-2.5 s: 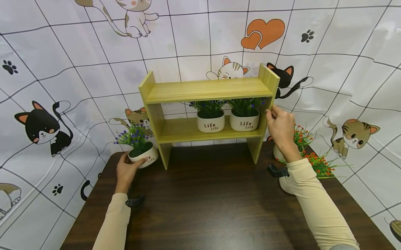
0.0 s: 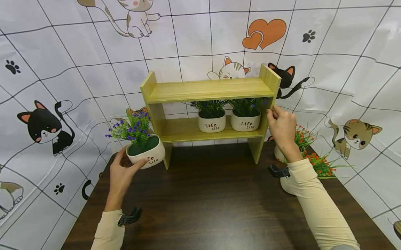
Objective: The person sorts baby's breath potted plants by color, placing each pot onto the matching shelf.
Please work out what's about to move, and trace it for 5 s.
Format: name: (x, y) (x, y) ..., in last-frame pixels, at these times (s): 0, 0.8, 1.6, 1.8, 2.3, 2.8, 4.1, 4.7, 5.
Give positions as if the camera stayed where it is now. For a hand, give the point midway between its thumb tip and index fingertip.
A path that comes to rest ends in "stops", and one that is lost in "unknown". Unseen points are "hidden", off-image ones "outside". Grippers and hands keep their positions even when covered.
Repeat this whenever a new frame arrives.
white pot with purple flowers: (143, 145) (155, 137) (169, 130) (174, 129) (176, 125) (178, 123) (177, 119) stops
left hand: (137, 151) (148, 143) (161, 136) (165, 134) (169, 128) (171, 127) (167, 122) stops

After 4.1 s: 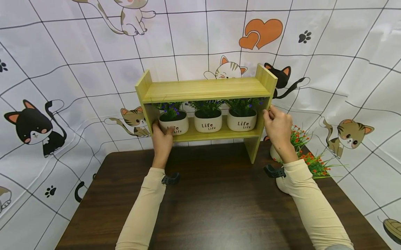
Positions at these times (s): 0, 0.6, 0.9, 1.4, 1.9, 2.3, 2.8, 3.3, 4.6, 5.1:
left hand: (163, 122) (164, 122) (164, 123) (157, 128) (148, 122) stops
right hand: (261, 110) (262, 109) (262, 109) (262, 109) (262, 109) (262, 110) (262, 108) (262, 110) (330, 135) (325, 162)

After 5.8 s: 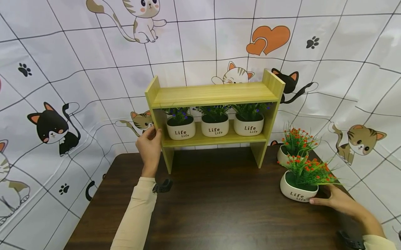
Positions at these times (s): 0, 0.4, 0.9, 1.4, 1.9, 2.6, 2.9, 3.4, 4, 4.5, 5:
white pot with orange flowers: (301, 181) (300, 179) (300, 178) (296, 177) (291, 166) (277, 153) (264, 139) (254, 119) (242, 103) (223, 87) (204, 74)
right hand: (309, 187) (304, 184) (299, 181) (295, 178) (291, 172) (276, 158) (264, 145) (253, 125) (241, 112) (225, 94) (209, 77)

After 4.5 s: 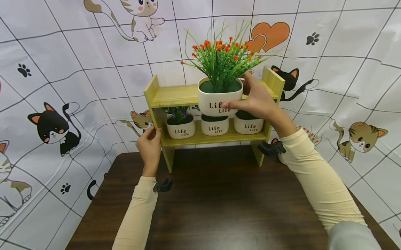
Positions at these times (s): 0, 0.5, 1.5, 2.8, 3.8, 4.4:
white pot with orange flowers: (221, 85) (203, 73) (193, 75) stops
right hand: (224, 92) (208, 75) (198, 76) (211, 74) (240, 89) (268, 100)

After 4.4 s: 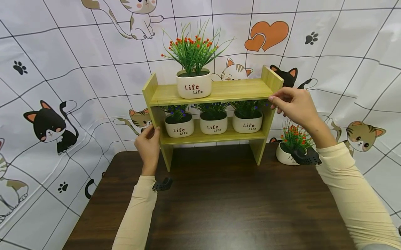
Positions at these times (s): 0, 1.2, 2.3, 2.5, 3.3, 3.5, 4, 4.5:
right hand: (267, 100) (316, 133) (297, 149) (292, 149) (295, 153) (295, 154) (293, 154) (292, 148)

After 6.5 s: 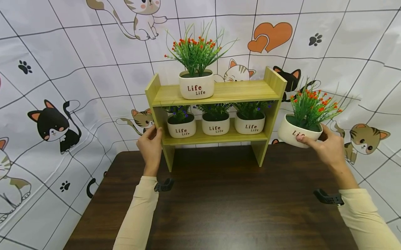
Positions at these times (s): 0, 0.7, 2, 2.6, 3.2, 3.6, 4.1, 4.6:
white pot with orange flowers: (303, 124) (298, 116) (278, 84) (255, 73) (238, 69) (235, 69) (233, 71) (233, 72)
right hand: (303, 134) (299, 125) (278, 93) (259, 80) (239, 74) stops

